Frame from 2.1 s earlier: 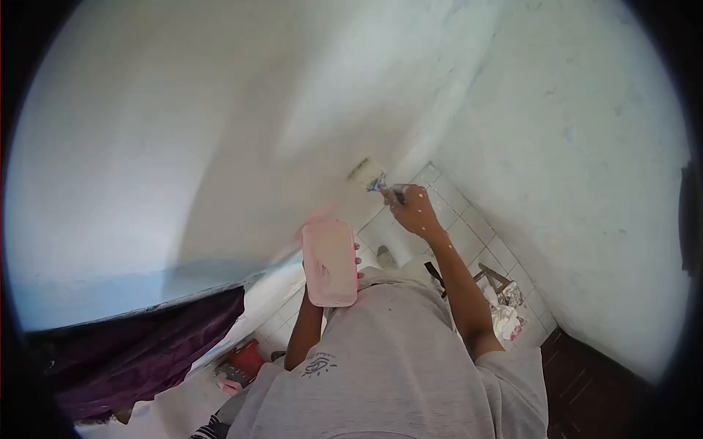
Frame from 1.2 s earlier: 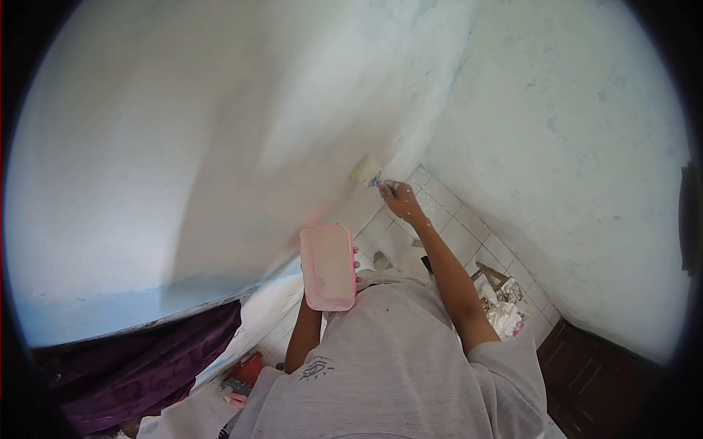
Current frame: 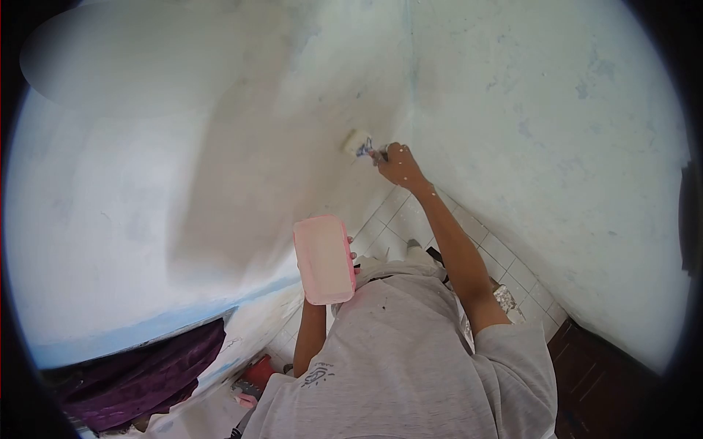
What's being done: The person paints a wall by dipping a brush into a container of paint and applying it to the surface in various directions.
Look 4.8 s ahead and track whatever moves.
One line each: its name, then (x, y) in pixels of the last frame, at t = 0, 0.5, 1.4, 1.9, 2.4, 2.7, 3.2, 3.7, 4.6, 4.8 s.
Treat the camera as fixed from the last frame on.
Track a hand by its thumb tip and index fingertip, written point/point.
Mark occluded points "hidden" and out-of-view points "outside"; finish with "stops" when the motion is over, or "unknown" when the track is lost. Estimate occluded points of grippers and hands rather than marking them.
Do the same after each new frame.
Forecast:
pink plastic paint container: (324, 260) (335, 253) (339, 245) (339, 239) (342, 237) (345, 232) stops
blue-handled paintbrush: (367, 148) (379, 179) (372, 151) (384, 163) (379, 96) (392, 156) (395, 63) (391, 134) (394, 124) (386, 68)
left hand: (303, 248)/(337, 233) (318, 241)/(345, 224) (319, 235)/(346, 217) (320, 229)/(347, 210) (323, 226)/(349, 209) (327, 221)/(353, 206) (318, 221)/(352, 203) (318, 225)/(353, 204) (325, 223)/(352, 208) (322, 221)/(355, 204)
right hand: (374, 157)/(381, 161) (382, 180)/(386, 179) (377, 160)/(384, 167) (390, 167)/(390, 163) (388, 106)/(396, 126) (392, 154)/(400, 153) (394, 89)/(399, 101) (393, 137)/(405, 143) (397, 128)/(411, 137) (394, 82)/(408, 103)

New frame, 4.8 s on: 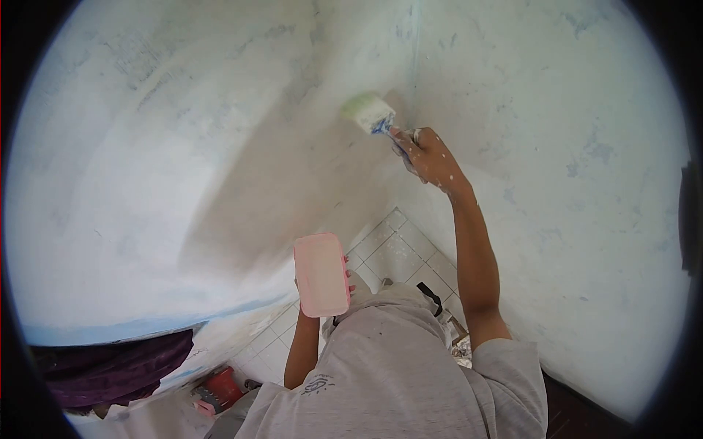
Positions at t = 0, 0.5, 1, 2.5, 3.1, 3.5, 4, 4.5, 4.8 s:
pink plastic paint container: (322, 275) (323, 272) (325, 271) (331, 265) (351, 259) (351, 272) (352, 278) (354, 291) (357, 286)
blue-handled paintbrush: (383, 126) (389, 197) (387, 134) (421, 102) (409, 264) (361, 263) (346, 293) (375, 298) (350, 299)
left hand: (300, 260)/(334, 249) (300, 259)/(336, 248) (304, 259)/(337, 248) (303, 254)/(339, 243) (317, 237)/(347, 230) (325, 233)/(357, 233) (329, 241)/(360, 244) (332, 255)/(364, 253) (338, 251)/(367, 254)
right hand: (388, 141)/(399, 164) (387, 197)/(393, 198) (397, 153)/(395, 145) (425, 118)/(425, 143) (416, 275)/(425, 275) (365, 290)/(371, 283) (358, 308)/(359, 296) (381, 317)/(390, 309) (362, 310)/(376, 299)

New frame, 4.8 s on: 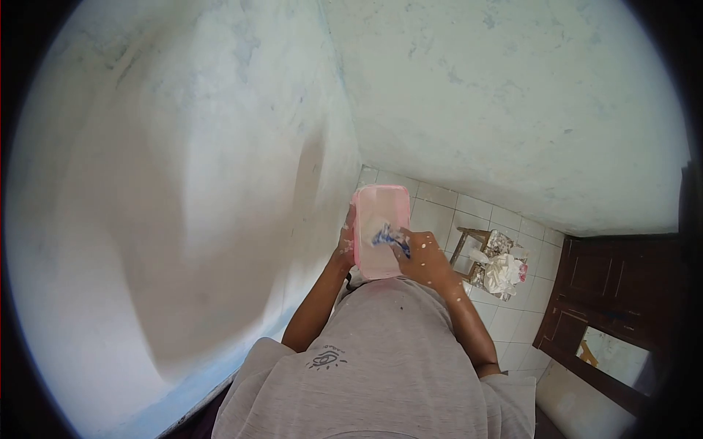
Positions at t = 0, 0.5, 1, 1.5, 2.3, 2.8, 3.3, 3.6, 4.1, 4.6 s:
pink plastic paint container: (381, 230) (383, 231) (384, 237) (384, 230) (376, 220) (375, 216) (364, 234) (366, 250) (379, 296) (365, 310)
blue-handled paintbrush: (386, 236) (392, 212) (390, 222) (390, 224) (393, 218) (402, 202) (404, 194) (414, 197) (436, 227) (635, 46)
left hand: (349, 208)/(374, 200) (351, 204)/(380, 198) (365, 206)/(389, 208) (359, 202)/(384, 203) (337, 209)/(361, 194) (342, 208)/(367, 190) (325, 236)/(352, 212) (328, 252)/(354, 225) (350, 297)/(374, 272) (335, 305)/(363, 296)
right hand: (400, 240)/(406, 224) (398, 230)/(401, 216) (416, 230)/(412, 217) (409, 236)/(408, 224) (415, 229)/(417, 221) (423, 214)/(428, 205) (421, 211)/(412, 201) (428, 219)/(419, 203) (442, 249)/(434, 235) (607, 150)/(646, 75)

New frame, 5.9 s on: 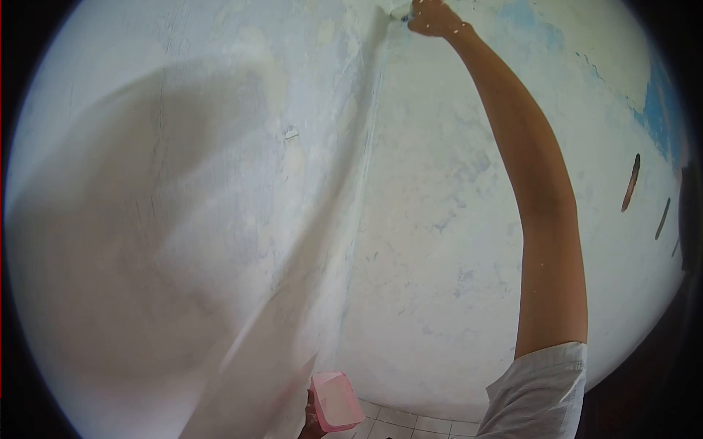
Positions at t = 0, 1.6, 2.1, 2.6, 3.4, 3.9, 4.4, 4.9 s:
blue-handled paintbrush: (404, 18) (400, 52) (383, 21) (384, 159) (382, 160) (381, 161) (379, 165) (376, 168)
right hand: (417, 21)/(420, 13) (393, 38)/(398, 42) (384, 27)/(392, 20) (381, 151)/(388, 149) (373, 50)/(379, 34) (386, 164)/(375, 163) outside (368, 156)/(372, 136)

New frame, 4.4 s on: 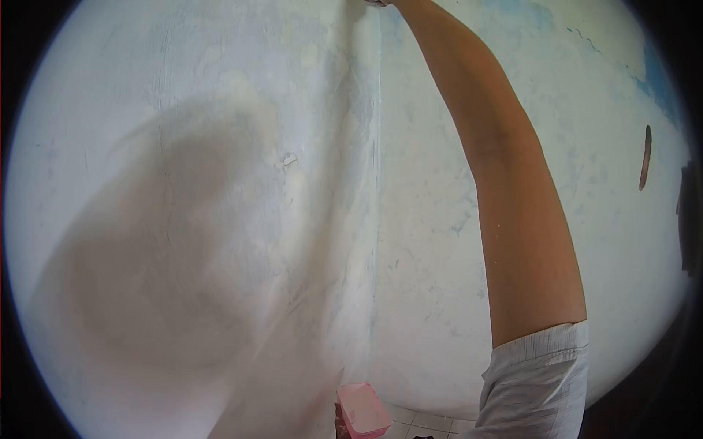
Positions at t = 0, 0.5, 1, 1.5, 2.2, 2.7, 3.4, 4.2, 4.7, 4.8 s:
pink plastic paint container: (366, 417) (366, 419) (365, 421) (367, 411) (374, 404) stops
blue-handled paintbrush: (393, 165) (391, 169) (392, 76) (404, 14) (404, 177) (413, 39) (394, 166) (389, 220) (399, 95) (406, 66)
right hand: outside (380, 157)/(383, 137) (383, 70)/(386, 69) (398, 9)/outside (421, 177)/(422, 160) (420, 38)/(426, 40) (409, 169)/(410, 153) (404, 231)/(404, 223) (411, 97)/(416, 88) (418, 74)/(420, 71)

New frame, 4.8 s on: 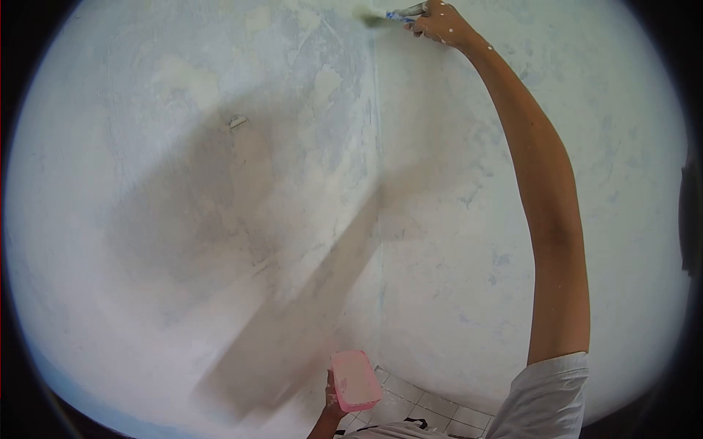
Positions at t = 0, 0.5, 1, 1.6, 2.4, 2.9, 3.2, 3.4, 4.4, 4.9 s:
blue-handled paintbrush: (394, 15) (395, 191) (395, 28) (394, 254) (390, 178) (389, 209) (395, 124) (387, 212) (392, 290) (399, 190)
right hand: (407, 23)/(414, 21) (412, 200)/(417, 191) (411, 41)/(419, 37) (407, 255)/(407, 247) (401, 200)/(407, 179) (403, 216)/(406, 203) (406, 151)/(415, 138) (396, 229)/(401, 213) (398, 298)/(400, 290) (405, 218)/(409, 202)

